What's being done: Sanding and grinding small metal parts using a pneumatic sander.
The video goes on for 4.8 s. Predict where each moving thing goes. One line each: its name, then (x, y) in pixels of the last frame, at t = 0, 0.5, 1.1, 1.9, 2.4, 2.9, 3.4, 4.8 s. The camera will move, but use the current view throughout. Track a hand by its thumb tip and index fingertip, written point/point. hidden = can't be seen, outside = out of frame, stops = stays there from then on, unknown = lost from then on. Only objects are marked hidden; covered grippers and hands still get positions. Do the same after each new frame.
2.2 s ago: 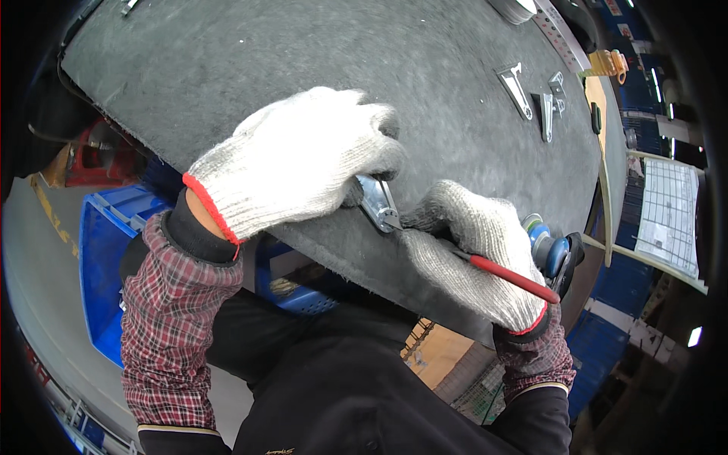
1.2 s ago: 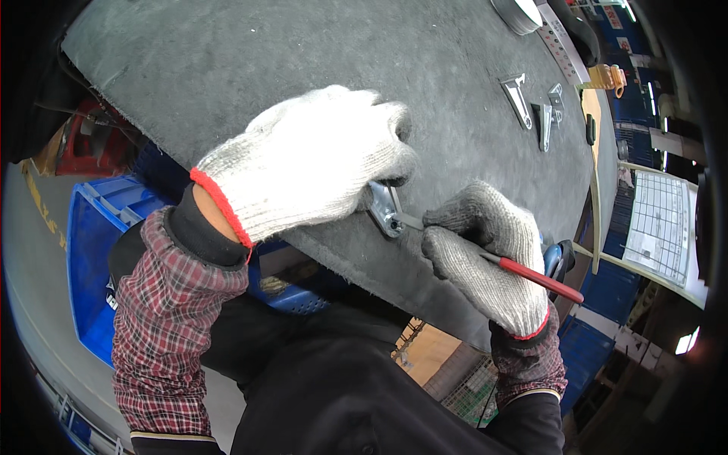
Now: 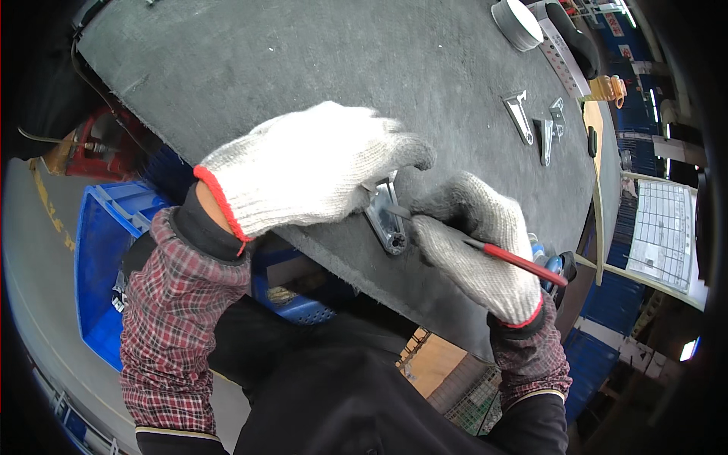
silver metal bracket: (386, 216) (386, 214) (383, 206) (107, 330) hidden hidden hidden hidden
silver metal bracket: (519, 116) (519, 116) (519, 116) (519, 116) (510, 119) (382, 222) stops
red-handled hand file: (478, 245) (468, 237) (501, 272) (452, 337) (448, 331) (476, 315) (464, 301) (475, 275)
left hand: (366, 186)/(404, 153) (364, 181)/(403, 141) (367, 184)/(401, 147) (79, 324)/(51, 295) (492, 106)/(507, 91) (357, 219)/(391, 185) (363, 223)/(391, 196) (359, 215)/(389, 181)
right hand: (413, 226)/(417, 208) (403, 215)/(404, 194) (438, 257)/(447, 246) (438, 316)/(447, 310) (434, 315)/(443, 306) (439, 299)/(445, 287) (415, 281)/(420, 264) (420, 256)/(424, 241)

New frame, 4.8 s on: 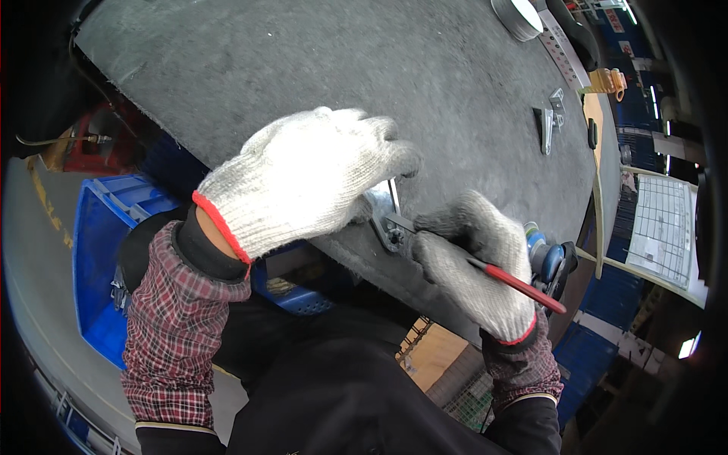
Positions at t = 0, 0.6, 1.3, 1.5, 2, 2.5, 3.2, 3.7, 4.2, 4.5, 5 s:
silver metal bracket: (545, 130) (545, 130) (545, 130) (545, 130) (545, 130) (545, 130) (545, 130) (489, 155) (374, 209) (381, 215) (382, 221)
red-handled hand file: (477, 263) (460, 245) (467, 268) (464, 274) (467, 272) (489, 295) (451, 319) (454, 317) (489, 309) (476, 285) (467, 278)
left hand: (357, 203)/(387, 168) (357, 191)/(391, 154) (368, 207)/(393, 176) (366, 209)/(391, 178) (367, 205)/(394, 174) (354, 207)/(384, 170) (340, 135)/(374, 76) (524, 116)/(527, 101) (334, 206)/(373, 166) (354, 209)/(384, 183) (357, 213)/(380, 188)
right hand: (420, 243)/(424, 228) (403, 221)/(406, 199) (414, 253)/(421, 234) (409, 259)/(417, 238) (415, 253)/(421, 234) (446, 274)/(449, 259) (436, 300)/(447, 288) (431, 289)/(441, 283) (458, 290)/(458, 285) (431, 270)/(434, 256) (417, 262)/(423, 243)

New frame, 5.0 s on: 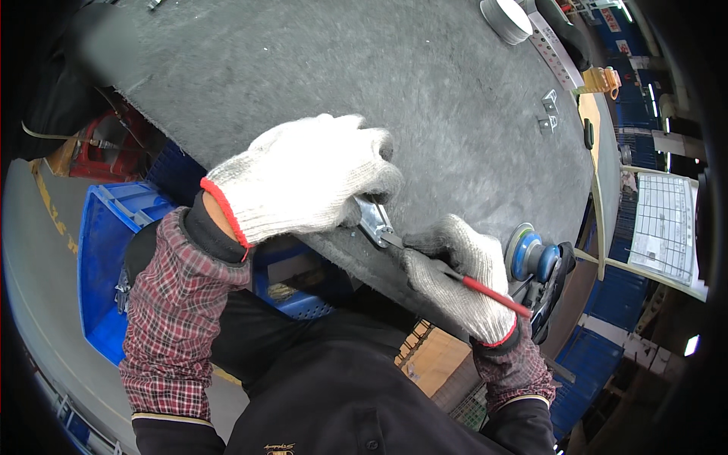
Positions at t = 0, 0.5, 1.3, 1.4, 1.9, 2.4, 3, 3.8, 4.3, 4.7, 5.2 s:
silver metal bracket: (374, 222) (376, 224) (377, 224) (373, 222) (368, 215) (367, 215) (318, 172) hidden hidden hidden hidden
silver metal bracket: (548, 123) (548, 123) (548, 123) (548, 123) (548, 123) (548, 123) (548, 123) (548, 123) (503, 149) (338, 197) (363, 210)
red-handled hand file: (457, 275) (461, 266) (462, 257) (463, 250) (444, 232) (444, 236) (467, 306) (449, 336) (455, 325) (453, 315) (445, 274)
left hand: (350, 214)/(373, 190) (354, 212)/(376, 189) (354, 210)/(374, 188) (350, 209)/(376, 183) (345, 187)/(369, 150) (347, 188)/(371, 149) (288, 175)/(288, 115) (520, 66)/(516, 45) (483, 138)/(498, 120) (319, 189)/(344, 168) (344, 207)/(364, 183)
right hand: (408, 260)/(413, 242) (403, 248)/(408, 233) (404, 247)/(408, 230) (401, 238)/(405, 224) (386, 212)/(389, 199) (388, 214)/(393, 201) (430, 279)/(430, 278) (427, 315)/(441, 307) (432, 309)/(443, 298) (428, 304)/(430, 296) (396, 255)/(397, 240)

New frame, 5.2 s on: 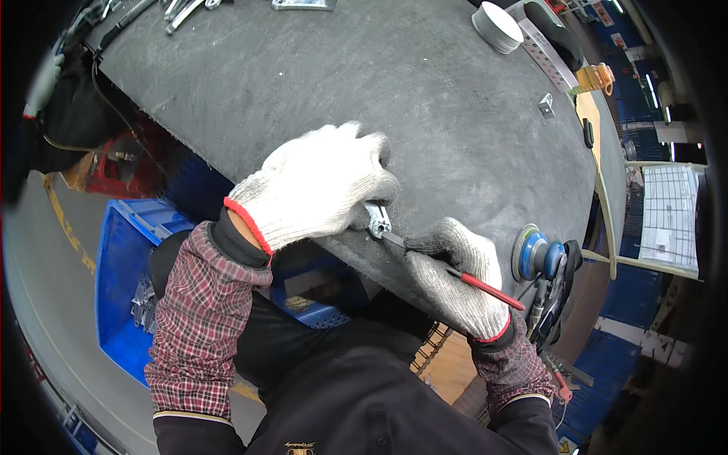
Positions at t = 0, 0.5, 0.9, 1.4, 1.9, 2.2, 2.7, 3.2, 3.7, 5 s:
silver metal bracket: (378, 218) (380, 226) (384, 225) (385, 226) (384, 226) (385, 224) (368, 204) (368, 205) (372, 205) hidden
red-handled hand file: (455, 273) (449, 263) (458, 268) (454, 253) (453, 250) (451, 255) (438, 221) (434, 225) (439, 225) (468, 335)
left hand: (361, 217)/(378, 194) (364, 213)/(379, 194) (366, 210)/(382, 193) (368, 210)/(383, 189) (367, 213)/(383, 192) (368, 209)/(383, 189) (347, 183)/(372, 153) (346, 178)/(370, 148) (353, 178)/(373, 148) (346, 93)/(330, 51)
right hand: (409, 258)/(409, 244) (401, 256)/(402, 234) (409, 265)/(408, 242) (404, 249)/(401, 228) (402, 245)/(401, 222) (402, 247)/(402, 228) (387, 213)/(387, 198) (386, 218)/(384, 199) (389, 215)/(388, 200) (453, 315)/(463, 309)

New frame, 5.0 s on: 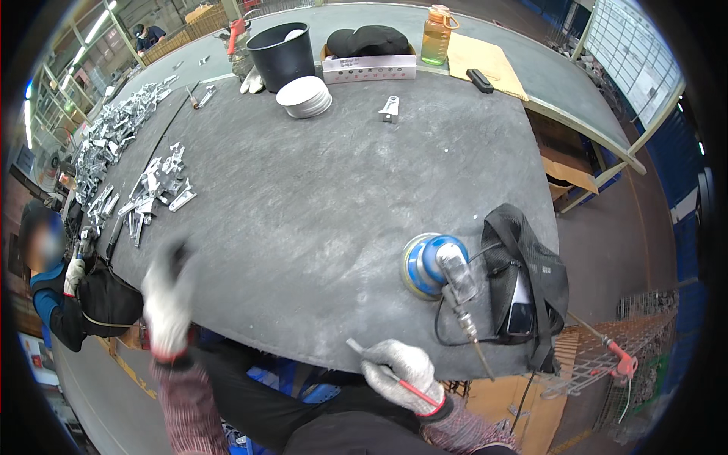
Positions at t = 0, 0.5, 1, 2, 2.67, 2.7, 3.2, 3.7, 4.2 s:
silver metal bracket: (390, 109) (394, 126) (265, 306) (284, 315) (284, 318) (283, 317) (281, 314) (273, 310) (273, 309)
red-handled hand file: (394, 377) (402, 382) (374, 353) (306, 334) (309, 343) (306, 341) (309, 331) (289, 309) (288, 309)
left hand: (191, 259)/(181, 240) (383, 130)/(367, 127) (256, 301)/(266, 278) (275, 312)/(277, 295) (276, 317)/(277, 300) (275, 317)/(277, 299) (273, 315)/(277, 290) (262, 299)/(267, 269) (262, 299)/(267, 269)
right hand: (365, 363)/(366, 354) (368, 377)/(371, 355) (341, 348)/(345, 344) (285, 334)/(288, 322) (286, 339)/(287, 326) (285, 338)/(285, 325) (286, 332)/(286, 321) (270, 312)/(266, 298) (268, 312)/(266, 299)

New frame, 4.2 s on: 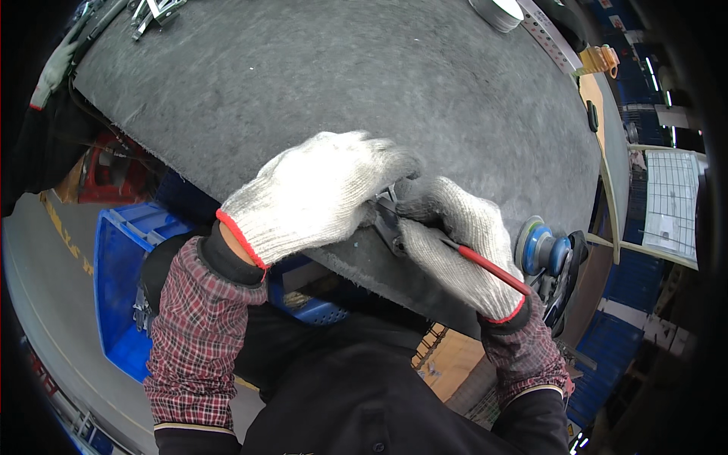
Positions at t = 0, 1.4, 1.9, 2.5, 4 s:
red-handled hand file: (455, 247) (469, 279) (468, 282) (452, 252) (453, 308)
left hand: (366, 197)/(403, 161) (369, 205)/(394, 186) (370, 202)/(396, 189) (367, 202)/(402, 169) (113, 333)/(79, 326)
right hand: (403, 232)/(403, 211) (419, 267)/(420, 246) (420, 269)/(422, 249) (401, 233)/(401, 209) (422, 281)/(428, 267)

